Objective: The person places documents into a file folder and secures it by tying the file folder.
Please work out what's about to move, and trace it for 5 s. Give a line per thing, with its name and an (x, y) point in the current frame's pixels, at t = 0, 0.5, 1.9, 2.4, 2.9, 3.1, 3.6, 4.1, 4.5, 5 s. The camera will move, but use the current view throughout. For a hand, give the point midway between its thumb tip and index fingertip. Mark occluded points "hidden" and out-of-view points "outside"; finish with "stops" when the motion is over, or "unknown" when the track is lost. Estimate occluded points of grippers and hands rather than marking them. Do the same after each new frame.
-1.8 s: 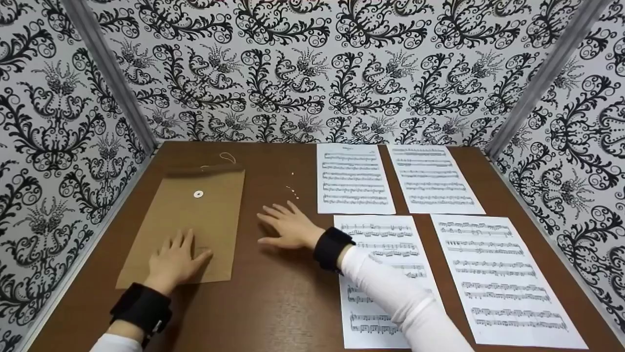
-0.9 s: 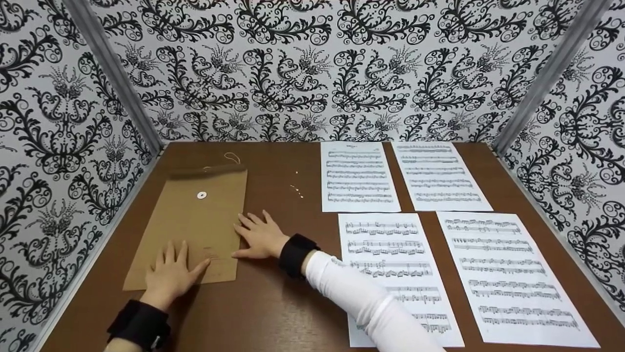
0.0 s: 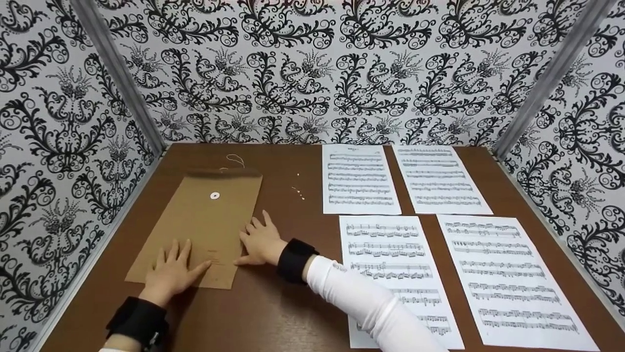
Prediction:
brown string-tie file envelope: (201, 226) (209, 229) (220, 236) (220, 235) (220, 236) (220, 236) (223, 235) (226, 235) stops
right hand: (237, 250) (240, 263) (262, 238) (269, 227) (268, 229) (269, 233) (269, 247) (267, 264) (265, 281) (262, 292)

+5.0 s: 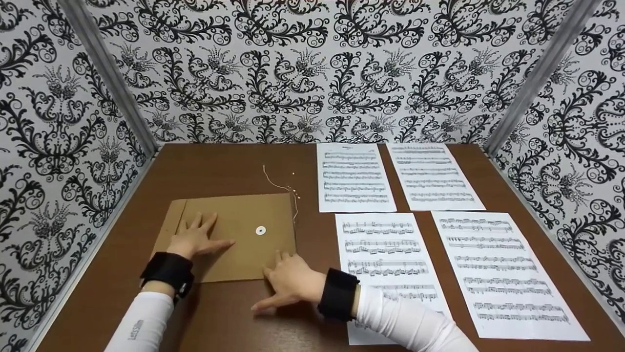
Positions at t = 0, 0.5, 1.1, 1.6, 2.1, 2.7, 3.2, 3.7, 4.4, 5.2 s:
right hand: (260, 291) (258, 289) (271, 252) (289, 240) (293, 245) (298, 245) (301, 245) (300, 237) (299, 227) (298, 226)

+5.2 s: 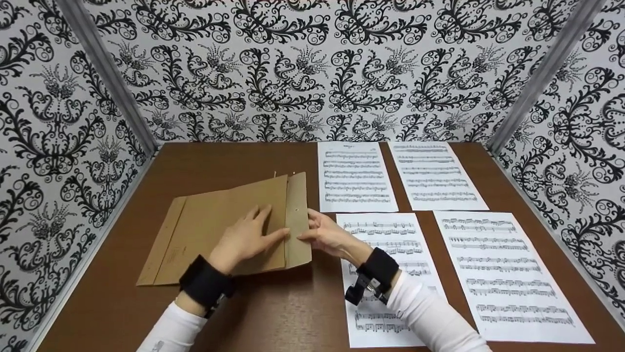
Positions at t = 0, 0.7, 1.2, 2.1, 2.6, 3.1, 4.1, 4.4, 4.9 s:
left hand: (280, 219) (284, 224) (282, 223) (273, 200) (273, 196) (270, 197) (278, 224) (279, 228) (278, 238)
right hand: (298, 227) (298, 225) (292, 219) (292, 209) (293, 209) (290, 211) (297, 225) stops

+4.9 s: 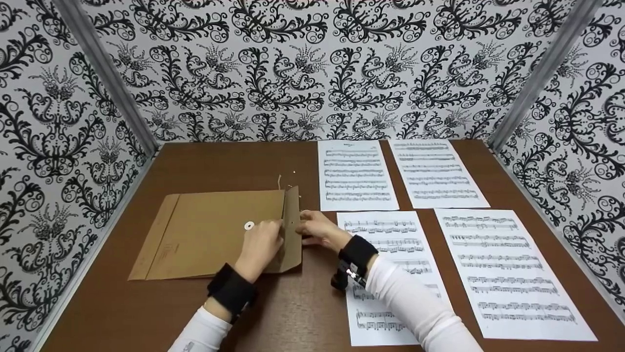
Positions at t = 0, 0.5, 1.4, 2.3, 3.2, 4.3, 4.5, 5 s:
left hand: (278, 238) (282, 242) (307, 246) (349, 282) (356, 290) (357, 291) unknown
right hand: (297, 227) (296, 225) (336, 225) (409, 238) (438, 252) (429, 250) stops

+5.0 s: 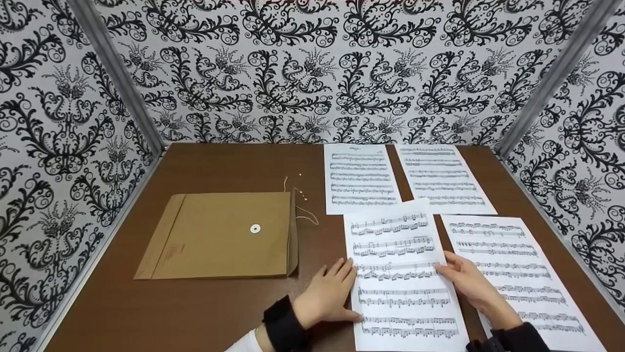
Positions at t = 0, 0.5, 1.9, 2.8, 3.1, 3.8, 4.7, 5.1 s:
white sheet of music: (399, 271) (400, 263) (390, 250) (370, 258) (364, 259) (355, 266) (356, 265) (361, 251)
left hand: (362, 295) (356, 290) (349, 256) (327, 256) (319, 256) (312, 264) (306, 255) (299, 237)
right hand: (433, 260) (437, 253) (426, 240) (424, 235) (425, 231) (416, 237) (415, 241) (421, 237)

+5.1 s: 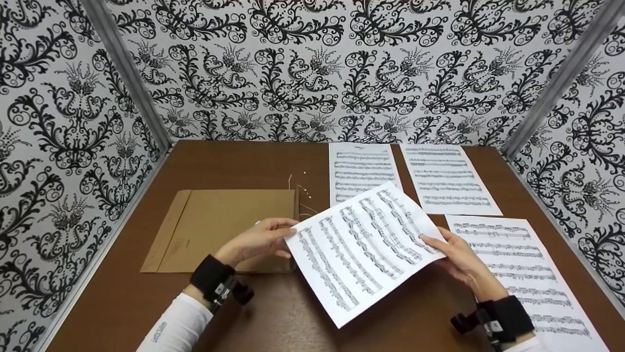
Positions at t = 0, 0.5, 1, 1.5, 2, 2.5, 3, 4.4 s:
white sheet of music: (364, 249) (360, 238) (356, 237) (351, 241) (348, 242) (350, 239) (349, 238) (344, 222)
left hand: (303, 234) (308, 233) (314, 233) (306, 233) (302, 234) (303, 232) (301, 231) (289, 218)
right hand: (424, 236) (422, 234) (416, 234) (407, 236) (407, 227) (399, 221) (392, 221) (383, 210)

